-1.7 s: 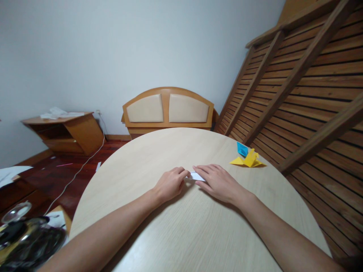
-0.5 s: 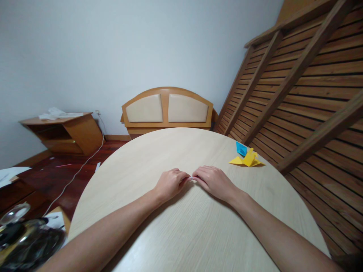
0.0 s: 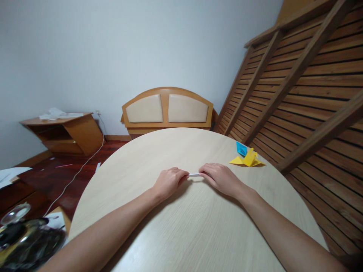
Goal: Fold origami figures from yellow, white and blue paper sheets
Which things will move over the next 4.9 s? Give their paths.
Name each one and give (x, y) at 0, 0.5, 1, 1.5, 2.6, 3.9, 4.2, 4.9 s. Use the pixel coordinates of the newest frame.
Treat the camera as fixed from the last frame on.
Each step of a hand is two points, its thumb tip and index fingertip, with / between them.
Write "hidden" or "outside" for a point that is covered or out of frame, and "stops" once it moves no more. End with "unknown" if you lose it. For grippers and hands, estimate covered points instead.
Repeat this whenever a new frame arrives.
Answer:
right hand: (200, 174)/(199, 177) (205, 173)/(202, 176) (201, 175)/(200, 177) (199, 175)/(199, 177) (202, 170)/(199, 165) (196, 179)/(196, 181) (200, 176)/(200, 178) (205, 172)/(204, 174)

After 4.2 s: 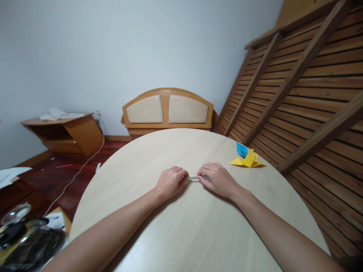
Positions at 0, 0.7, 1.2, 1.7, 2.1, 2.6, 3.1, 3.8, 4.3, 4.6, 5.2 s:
white origami paper: (194, 178) (195, 174) (195, 175) (195, 175) (195, 176) (196, 176) (195, 176) (195, 178) (196, 173) (213, 157) (226, 157)
left hand: (185, 177)/(187, 179) (180, 174)/(183, 175) (181, 176)/(182, 176) (182, 176)/(183, 177) (181, 177)/(182, 178) (182, 176)/(183, 177) (181, 177)/(182, 177) (183, 176)/(185, 177) (178, 170)/(180, 167) (179, 174)/(178, 164) (179, 174)/(179, 167)
right hand: (200, 177)/(200, 179) (205, 172)/(204, 174) (204, 173)/(204, 176) (205, 173)/(204, 175) (205, 173)/(204, 175) (206, 173)/(205, 176) (205, 174)/(204, 176) (202, 176)/(202, 178) (210, 171)/(208, 174) (224, 158)/(222, 159) (236, 159)/(235, 160)

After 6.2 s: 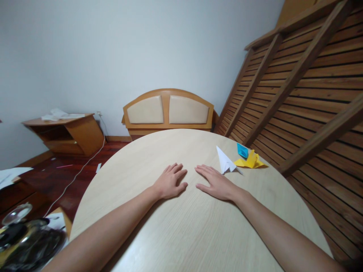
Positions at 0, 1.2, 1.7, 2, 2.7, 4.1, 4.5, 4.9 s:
white origami paper: (225, 161) (222, 160) (200, 160) (187, 175) (194, 180) (194, 181) (197, 183) (196, 187)
left hand: (186, 185)/(187, 172) (187, 186)/(189, 173) (190, 177)/(188, 166) (192, 180)/(187, 168) (187, 173)/(194, 173) (174, 169)/(180, 167) (183, 174)/(185, 171) (180, 166)/(180, 169)
right hand: (196, 185)/(193, 169) (228, 170)/(218, 157) (211, 168)/(202, 155) (194, 185)/(186, 172) (201, 174)/(198, 169) (213, 158)/(213, 161) (213, 156)/(213, 157) (212, 156)/(213, 157)

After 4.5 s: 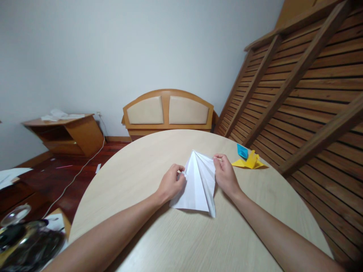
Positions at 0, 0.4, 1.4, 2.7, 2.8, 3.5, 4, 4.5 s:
white origami paper: (196, 184) (195, 188) (194, 192) (194, 193) (195, 191) (193, 187) (195, 189) (191, 183)
left hand: (182, 175)/(185, 172) (179, 167)/(180, 170) (169, 161)/(172, 160) (170, 165)/(174, 164) (170, 164)/(174, 163) (169, 161)/(169, 156) (190, 193)/(191, 175) (182, 173)/(183, 166)
right hand: (212, 157)/(212, 158) (212, 157)/(212, 158) (214, 160)/(212, 162) (212, 167)/(212, 167) (212, 163)/(211, 163) (210, 161)/(209, 160) (218, 163)/(216, 158) (253, 158)/(261, 152)

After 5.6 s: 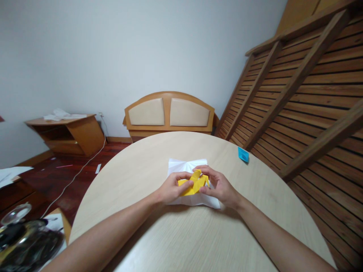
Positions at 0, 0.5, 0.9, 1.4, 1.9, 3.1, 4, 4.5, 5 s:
white origami paper: (188, 172) (188, 172) (188, 172) (194, 195) (186, 168) stops
yellow origami figure: (195, 183) (196, 186) (197, 182) (194, 170) (196, 179) (195, 170) (196, 171) (200, 174) (197, 170)
left hand: (195, 181)/(199, 182) (197, 186)/(201, 187) (196, 182)/(199, 182) (192, 172)/(189, 167) (195, 175)/(192, 179) (195, 179)/(191, 175) (189, 170)/(188, 181) (197, 178)/(199, 185) (193, 174)/(197, 182)
right hand: (200, 190)/(194, 174) (207, 184)/(206, 176) (206, 183)/(202, 162) (193, 180)/(192, 170) (196, 179)/(193, 176) (199, 172)/(204, 166) (200, 173)/(199, 168) (196, 174)/(200, 167) (204, 169)/(203, 170)

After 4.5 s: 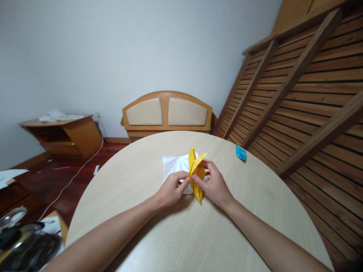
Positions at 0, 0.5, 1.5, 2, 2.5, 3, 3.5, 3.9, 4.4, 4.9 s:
yellow origami figure: (197, 174) (194, 170) (196, 163) (193, 175) (193, 177) (192, 180) (193, 179) (193, 175) (192, 168) (191, 170)
left hand: (193, 177)/(196, 184) (190, 173)/(194, 182) (189, 180)/(191, 174) (193, 180)/(189, 164) (191, 175)/(192, 173) (190, 171)/(187, 177) stops
right hand: (193, 174)/(196, 166) (201, 169)/(200, 169) (199, 169)/(204, 156) (198, 170)/(198, 162) (196, 173)/(192, 167) (199, 179)/(195, 174) (199, 178)/(198, 161) (199, 172)/(197, 169) (191, 176)/(192, 175) (198, 169)/(198, 174)

